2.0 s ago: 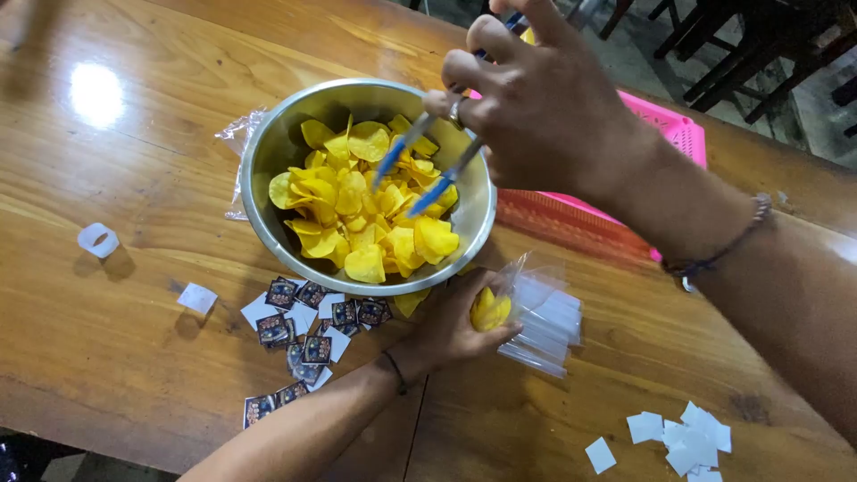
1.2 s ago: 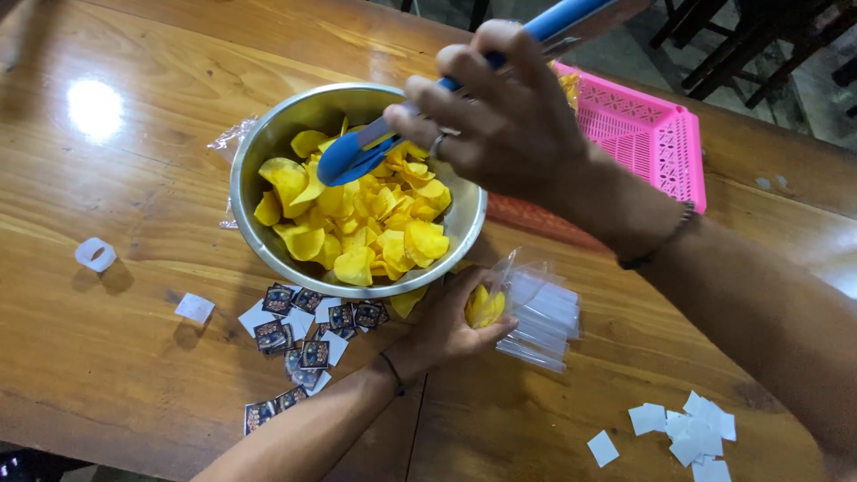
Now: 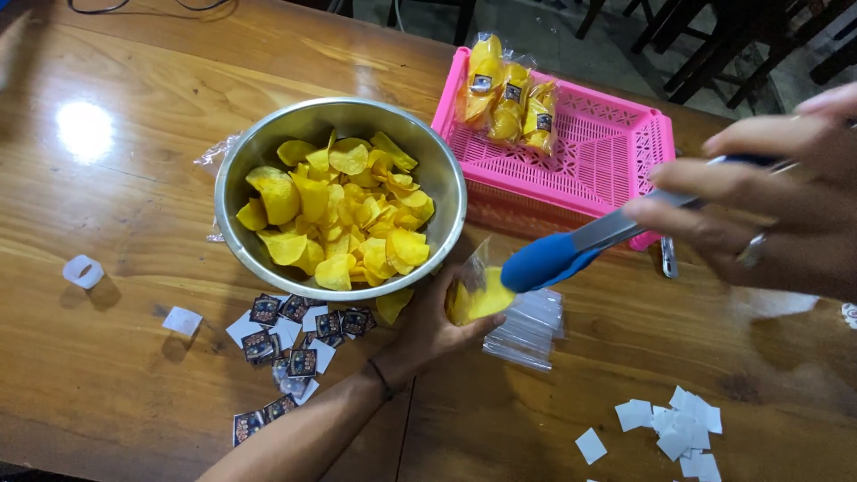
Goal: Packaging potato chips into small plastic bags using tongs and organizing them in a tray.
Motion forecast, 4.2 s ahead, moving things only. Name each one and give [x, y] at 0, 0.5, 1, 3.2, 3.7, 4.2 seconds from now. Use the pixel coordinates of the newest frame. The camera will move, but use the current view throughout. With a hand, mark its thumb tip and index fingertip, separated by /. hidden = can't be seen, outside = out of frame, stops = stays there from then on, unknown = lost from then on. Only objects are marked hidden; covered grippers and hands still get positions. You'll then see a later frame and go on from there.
blue-tipped metal tongs: [716, 185] [696, 206] [698, 201] hidden hidden [794, 277]
small clear plastic bag of chips: [471, 295] [470, 305] [466, 299] [493, 337] [503, 330] [477, 306]
yellow potato chip: [490, 293] [471, 306] [462, 291] [470, 280] hidden hidden
left hand: [502, 319]/[478, 286] [508, 339]/[497, 278] [510, 329]/[478, 260] [544, 375]/[558, 388] [530, 330]/[531, 281] [512, 316]/[495, 276]
right hand: [721, 213]/[642, 207] [626, 228]/[581, 236] [616, 236]/[577, 226] unknown

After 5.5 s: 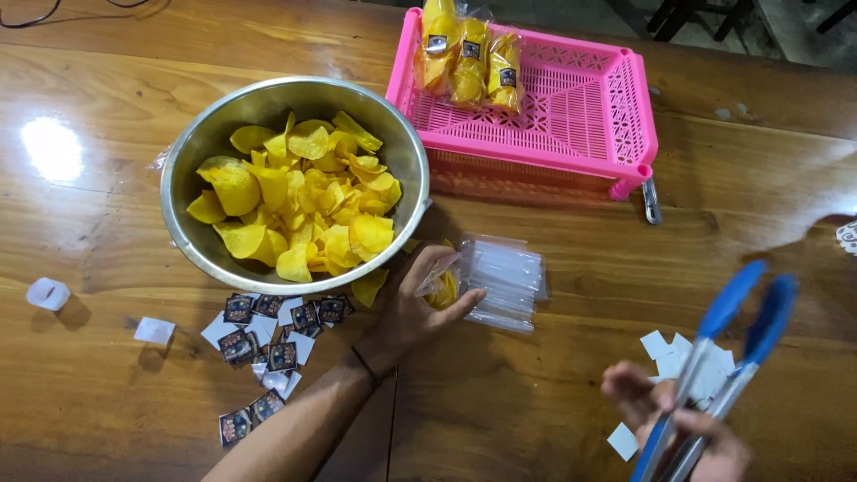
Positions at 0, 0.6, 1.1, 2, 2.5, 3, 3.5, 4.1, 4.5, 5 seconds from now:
blue-tipped metal tongs: [686, 415] [706, 415] [559, 276] [538, 243] [411, 129] [539, 137] [723, 312] [656, 300] [657, 299] [650, 320]
small clear plastic bag of chips: [442, 284] [446, 283] [456, 301] [453, 286] [451, 293] [442, 281] [441, 272] [445, 283] stops
yellow potato chip: hidden hidden hidden hidden hidden [307, 135] [500, 234] [452, 271] [451, 270] [442, 285]
left hand: [480, 295]/[458, 260] [484, 310]/[455, 251] [495, 332]/[469, 259] [489, 313]/[467, 261] [490, 319]/[464, 275] [483, 297]/[453, 257] [478, 287]/[435, 233] [483, 297]/[445, 238] stops
right hand: [682, 416]/[664, 408] [693, 409]/[677, 396] [507, 307]/[519, 282] [489, 290]/[494, 245] [336, 175]/[349, 113] [464, 161]/[467, 117] [673, 322]/[708, 276] [607, 306]/[626, 271] [611, 304]/[626, 269] [586, 323]/[603, 288]

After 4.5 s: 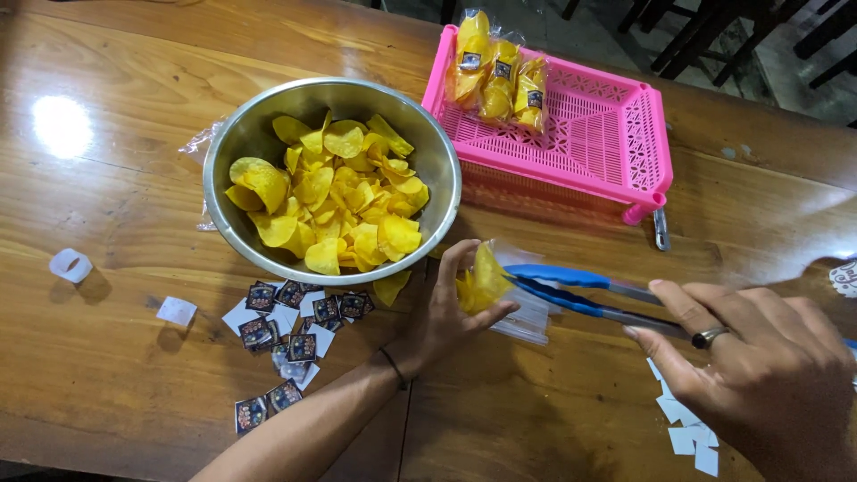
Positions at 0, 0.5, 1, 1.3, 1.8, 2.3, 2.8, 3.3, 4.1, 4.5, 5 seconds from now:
blue-tipped metal tongs: [690, 317] [680, 337] [645, 325] [550, 301] [576, 287] [566, 284] [579, 270] [555, 280] [552, 285] [545, 292] [608, 280]
yellow potato chip: [487, 276] [476, 289] [478, 278] hidden hidden hidden hidden hidden hidden hidden hidden
left hand: [514, 309]/[480, 245] [512, 307]/[484, 249] [511, 301]/[474, 243] [509, 311]/[472, 248] [525, 315]/[488, 234] [522, 322]/[486, 236] [512, 306]/[490, 251] [512, 307]/[485, 236] [517, 314]/[494, 254] [526, 302]/[499, 263] [522, 310]/[495, 240]
right hand: [643, 319]/[661, 287] [616, 336]/[636, 304] [574, 337]/[603, 308] [507, 301]/[529, 316] [514, 288]/[528, 296] [511, 271]/[526, 285] [508, 276]/[524, 255] [518, 278]/[547, 302] [497, 302]/[521, 288] [505, 283]/[530, 300] [549, 266]/[553, 261]

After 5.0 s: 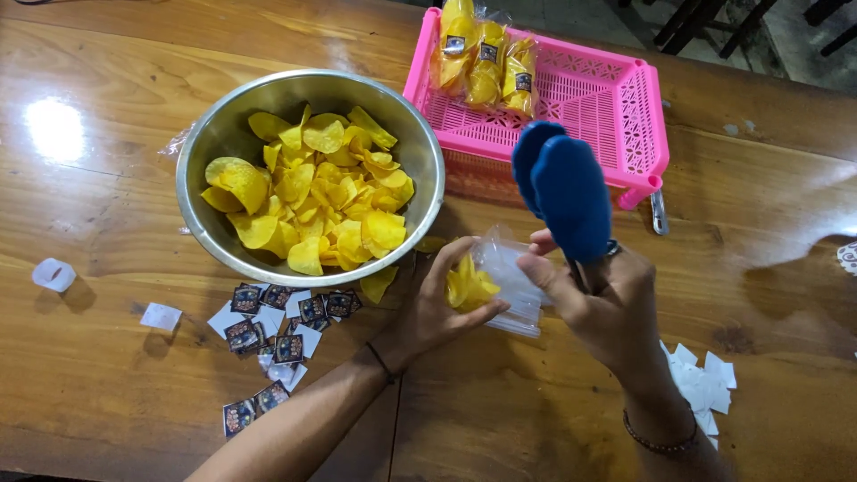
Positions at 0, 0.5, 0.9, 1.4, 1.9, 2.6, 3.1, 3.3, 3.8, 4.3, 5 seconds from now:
blue-tipped metal tongs: [589, 272] [558, 221] [447, 146] [367, 166] [423, 160] [388, 153] [483, 146] [509, 164] [519, 159] [560, 196] [722, 321]
small clear plastic bag of chips: [473, 283] [475, 286] [474, 290] [467, 296] [472, 291] [470, 291] [472, 282] [471, 284] [471, 283] [459, 272] [466, 276]
yellow potato chip: hidden hidden hidden hidden hidden hidden [396, 71] [394, 54] stops
yellow potato chip: hidden hidden hidden hidden hidden hidden hidden hidden [337, 207] [370, 158] [516, 251]
left hand: [506, 304]/[477, 233] [504, 306]/[481, 239] [502, 307]/[476, 240] [497, 306]/[476, 257] [497, 307]/[478, 250] [500, 305]/[477, 252] [502, 304]/[477, 239] [501, 303]/[478, 241] [501, 303]/[478, 240] [500, 293]/[467, 232] [495, 295]/[464, 241]
right hand: [528, 259]/[533, 254] [507, 231]/[525, 176] [366, 191]/[385, 116] [282, 220]/[315, 139] [355, 190]/[365, 162] [323, 202]/[342, 146] [403, 184]/[429, 160] [430, 203]/[445, 169] [432, 204]/[463, 179] [502, 200]/[496, 179] [678, 316]/[669, 289]

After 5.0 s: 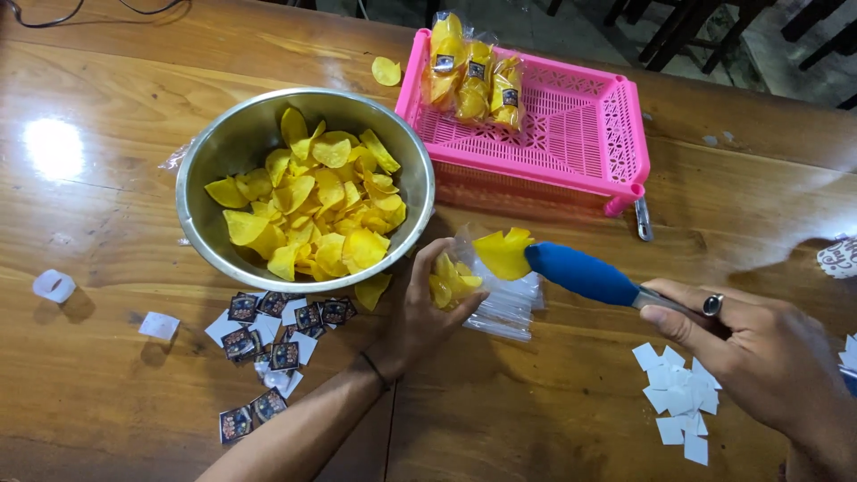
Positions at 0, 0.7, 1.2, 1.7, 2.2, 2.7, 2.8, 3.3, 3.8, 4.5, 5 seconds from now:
blue-tipped metal tongs: [696, 315] [679, 327] [671, 295] [566, 221] [577, 217] [558, 224] [548, 221] [537, 244] [516, 267] [520, 191] [463, 164]
small clear plastic bag of chips: [455, 277] [460, 283] [456, 277] [461, 274] [470, 270] [469, 266] [470, 270] [466, 274] [461, 290] [469, 286] [461, 287]
yellow potato chip: [503, 253] [477, 269] [457, 264] [468, 250] [480, 246] [476, 248] [477, 257] hidden hidden hidden hidden
left hand: [483, 295]/[453, 244] [488, 303]/[458, 250] [487, 298]/[446, 240] [488, 299]/[447, 235] [499, 304]/[446, 227] [496, 292]/[449, 223] [490, 290]/[451, 222] [496, 292]/[459, 229] [485, 305]/[463, 251] [494, 309]/[463, 243] [486, 309]/[453, 251]
right hand: [655, 310]/[648, 286] [609, 325]/[620, 292] [633, 290]/[640, 280] [507, 248]/[525, 245] [520, 230]/[537, 236] [511, 235]/[535, 229] [515, 232]/[531, 227] [490, 262]/[513, 248] [470, 277]/[491, 270] [456, 213]/[463, 166] [387, 203]/[394, 176]

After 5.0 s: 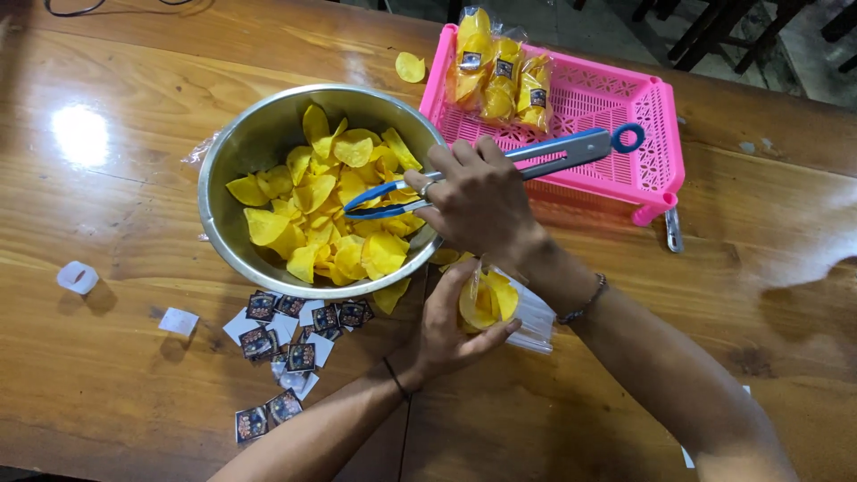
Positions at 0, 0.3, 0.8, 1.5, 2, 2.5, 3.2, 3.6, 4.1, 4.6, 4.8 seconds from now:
blue-tipped metal tongs: [493, 170] [528, 196] [654, 250] [661, 277] [677, 294] [694, 327] [693, 327] [672, 331] [673, 334] [682, 333] [681, 327]
small clear plastic bag of chips: [487, 300] [482, 288] [477, 285] [473, 292] [479, 297] [484, 304] [489, 306] [483, 300] [489, 306] stops
yellow potato chip: hidden [360, 188] [490, 227] [480, 276] [480, 284] [495, 299] [503, 296] [497, 286] [501, 289] [511, 288] [507, 282]
left hand: [513, 324]/[480, 262] [505, 312]/[468, 244] [502, 307]/[468, 246] [502, 312]/[464, 245] [511, 317]/[471, 256] [515, 325]/[483, 265] [520, 329]/[490, 267] [509, 318]/[480, 261] [513, 322]/[491, 271] [500, 323]/[493, 271] [506, 319]/[490, 266]
right hand: [412, 208]/[420, 180] [463, 210]/[464, 178] [631, 260]/[618, 232] [611, 289]/[593, 259] [604, 304]/[596, 278] [634, 336]/[634, 287] [637, 333]/[636, 285] [596, 335]/[624, 314] [588, 342]/[594, 301] [592, 341]/[602, 305] [597, 336]/[602, 287]

